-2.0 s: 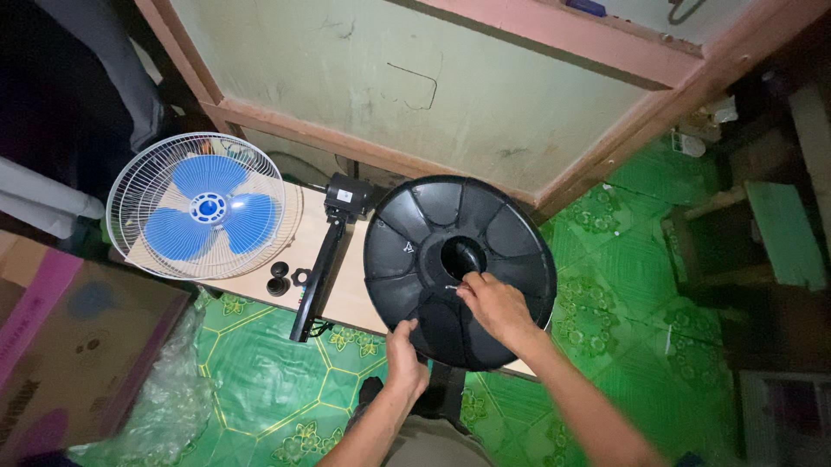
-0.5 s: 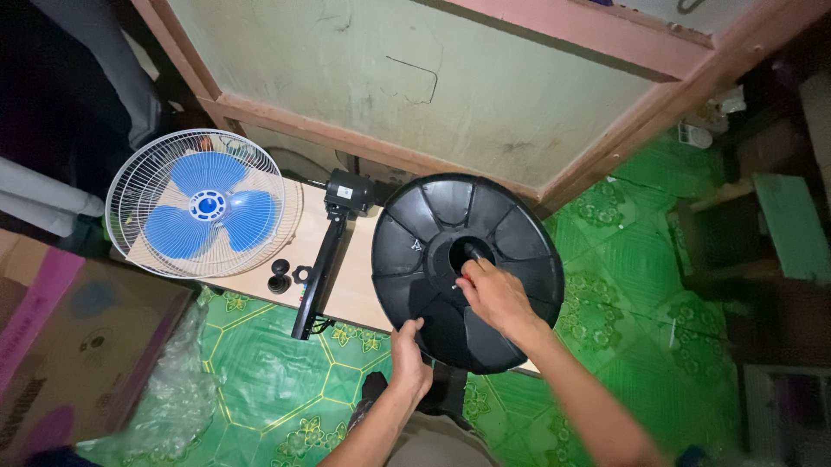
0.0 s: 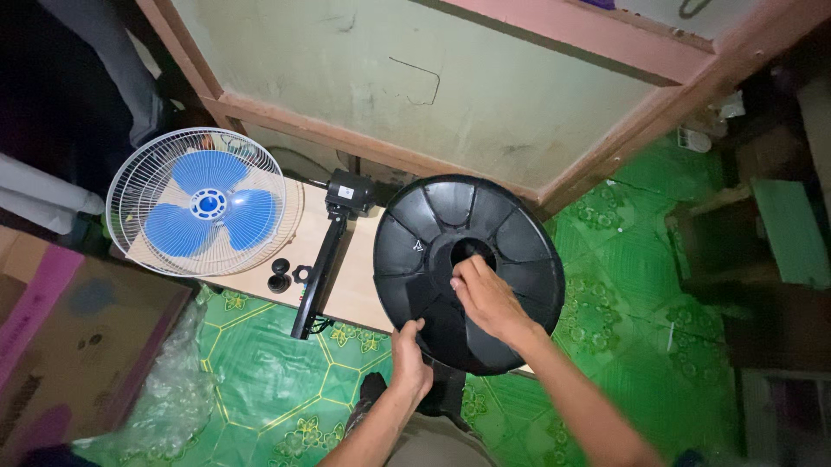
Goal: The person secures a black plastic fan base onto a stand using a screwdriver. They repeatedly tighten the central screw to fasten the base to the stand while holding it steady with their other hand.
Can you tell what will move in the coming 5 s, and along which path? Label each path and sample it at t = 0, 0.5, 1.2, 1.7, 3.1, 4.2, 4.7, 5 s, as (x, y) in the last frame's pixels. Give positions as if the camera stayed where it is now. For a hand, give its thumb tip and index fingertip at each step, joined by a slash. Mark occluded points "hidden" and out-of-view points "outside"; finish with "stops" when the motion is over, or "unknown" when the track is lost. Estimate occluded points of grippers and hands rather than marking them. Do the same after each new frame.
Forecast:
right hand: (455, 283)/(458, 274) (464, 278)/(465, 260) (463, 289)/(467, 269) (473, 294)/(457, 271) (473, 300)/(476, 287) (479, 298)/(474, 285) (463, 295)/(472, 285) (471, 298)/(460, 284)

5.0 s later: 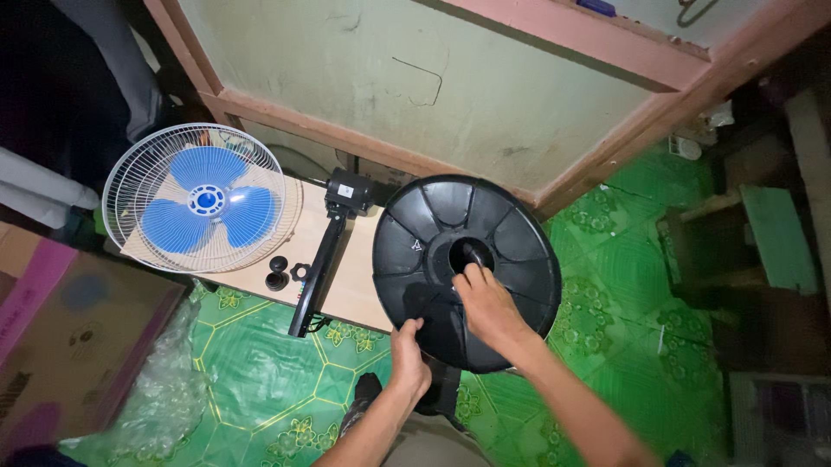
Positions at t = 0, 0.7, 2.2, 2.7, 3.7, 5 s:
right hand: (470, 299)/(459, 285) (462, 304)/(462, 290) (469, 308)/(463, 289) (468, 309)/(457, 288) (466, 306)/(459, 291) (438, 266)/(429, 252)

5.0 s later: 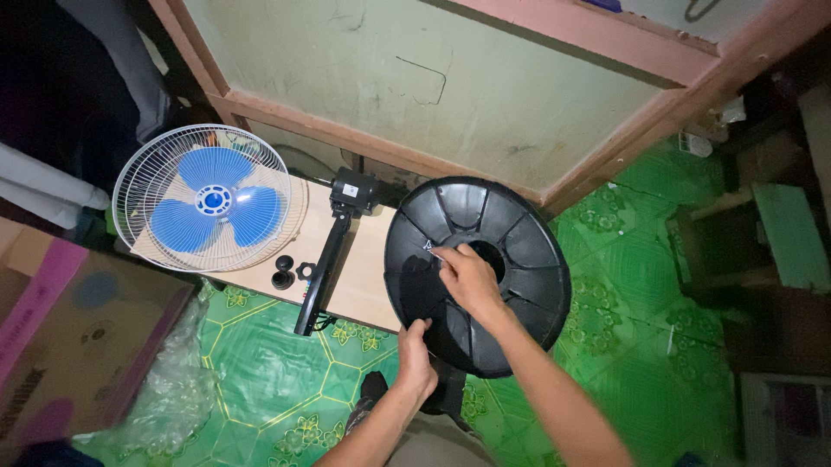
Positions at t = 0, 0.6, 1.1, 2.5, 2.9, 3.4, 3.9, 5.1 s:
small silver metal screw: hidden hidden hidden (467, 256) (495, 262) hidden hidden hidden
right hand: (444, 267)/(435, 253) (433, 273)/(426, 250) (433, 269)/(430, 254) (469, 264)/(470, 260) (489, 269)/(487, 269) (450, 278)/(440, 266) (425, 253)/(419, 238) (419, 256)/(415, 244)

